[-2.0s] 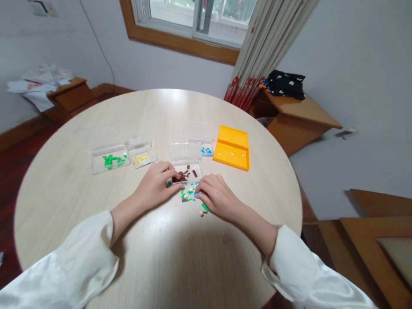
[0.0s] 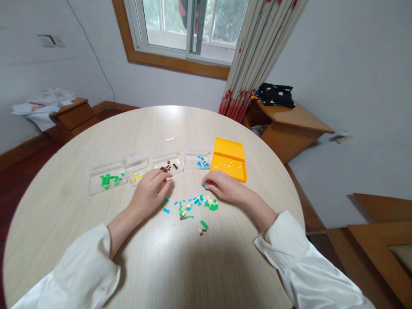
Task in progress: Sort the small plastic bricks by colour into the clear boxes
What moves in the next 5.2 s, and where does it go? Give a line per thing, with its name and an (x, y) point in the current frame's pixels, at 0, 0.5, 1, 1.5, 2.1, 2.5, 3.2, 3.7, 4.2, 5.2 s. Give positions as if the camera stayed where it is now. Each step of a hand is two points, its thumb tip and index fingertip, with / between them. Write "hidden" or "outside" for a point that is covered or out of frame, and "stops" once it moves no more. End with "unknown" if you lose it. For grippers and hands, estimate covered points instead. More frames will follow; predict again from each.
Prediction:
small blue brick: (205, 185) (212, 160) hidden hidden hidden hidden hidden hidden hidden hidden
small blue brick: hidden (210, 190) (210, 190) (210, 190) (208, 167) hidden hidden hidden hidden hidden
small blue brick: (176, 203) (176, 203) (176, 203) (176, 203) (176, 203) (176, 203) (176, 203) (176, 203) (176, 203) (204, 168)
left hand: (170, 180)/(173, 180) (175, 185)/(177, 188) (174, 185)/(176, 187) (174, 185)/(175, 188) (170, 195)/(169, 199) (168, 194)/(167, 198) (169, 199)/(169, 198) (167, 195)/(169, 201) (165, 182)/(166, 185) (168, 183)/(166, 190)
right hand: (207, 186)/(203, 186) (213, 162)/(209, 158) (211, 173)/(210, 173) (210, 189)/(211, 191) (210, 169)/(206, 169) (209, 168)/(206, 152) (209, 169)/(205, 153) (179, 208)/(173, 209) (181, 208)/(175, 209) (204, 170)/(202, 169)

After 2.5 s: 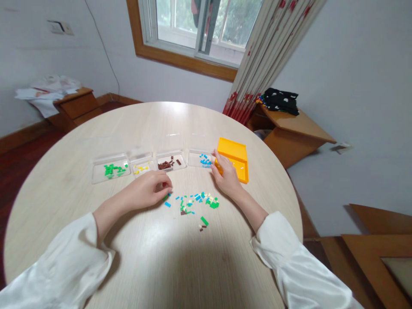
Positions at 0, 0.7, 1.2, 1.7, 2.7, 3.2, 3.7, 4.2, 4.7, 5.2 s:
small blue brick: (178, 197) (178, 197) (178, 198) (178, 198) (208, 166) hidden hidden hidden hidden hidden
small blue brick: hidden hidden hidden hidden hidden hidden hidden (172, 175) (182, 174) (195, 178)
left hand: (171, 188)/(169, 192) (171, 193)/(170, 192) (169, 189)/(170, 195) (169, 176)/(169, 179) (171, 177)/(169, 184) (169, 175)/(157, 186) (170, 175)/(167, 179) (172, 177)/(173, 176) (174, 177)/(182, 174) (182, 186)/(187, 184)
right hand: (212, 166)/(211, 150) (212, 167)/(210, 151) (181, 203)/(175, 203) (183, 203)/(176, 204) (208, 168)/(206, 167) (204, 168)/(201, 168) (202, 169)/(201, 169) (210, 165)/(215, 148) (191, 185)/(184, 174) (193, 180)/(189, 179)

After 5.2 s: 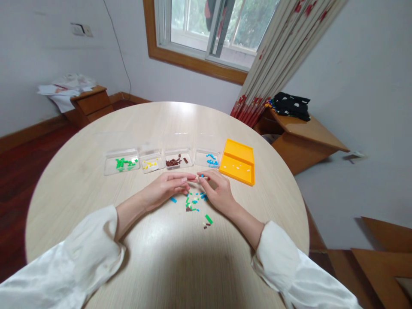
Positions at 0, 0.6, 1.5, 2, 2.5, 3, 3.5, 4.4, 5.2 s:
small blue brick: (202, 176) (211, 167) (211, 159) hidden hidden hidden hidden hidden hidden
small blue brick: hidden hidden hidden hidden hidden hidden (203, 192) (205, 188) (217, 163)
left hand: (190, 182)/(194, 182) (182, 174)/(171, 180) (178, 171)/(169, 178) (180, 171)/(174, 179) (179, 172)/(175, 178) (179, 173)/(175, 178) (182, 178)/(179, 183) (186, 194)/(191, 197) (184, 193)/(187, 196)
right hand: (200, 178)/(195, 177) (210, 168)/(207, 167) (214, 166)/(208, 160) (206, 175)/(201, 174) (197, 195)/(196, 197) (210, 174)/(206, 175) (216, 168)/(210, 162) (206, 186)/(206, 190) (218, 164)/(212, 166)

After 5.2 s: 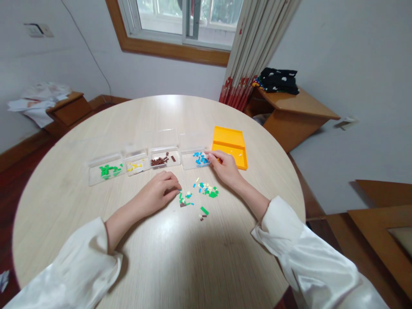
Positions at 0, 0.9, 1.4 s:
right hand: (207, 155)/(202, 157) (207, 158)/(200, 154) (203, 162)/(195, 158)

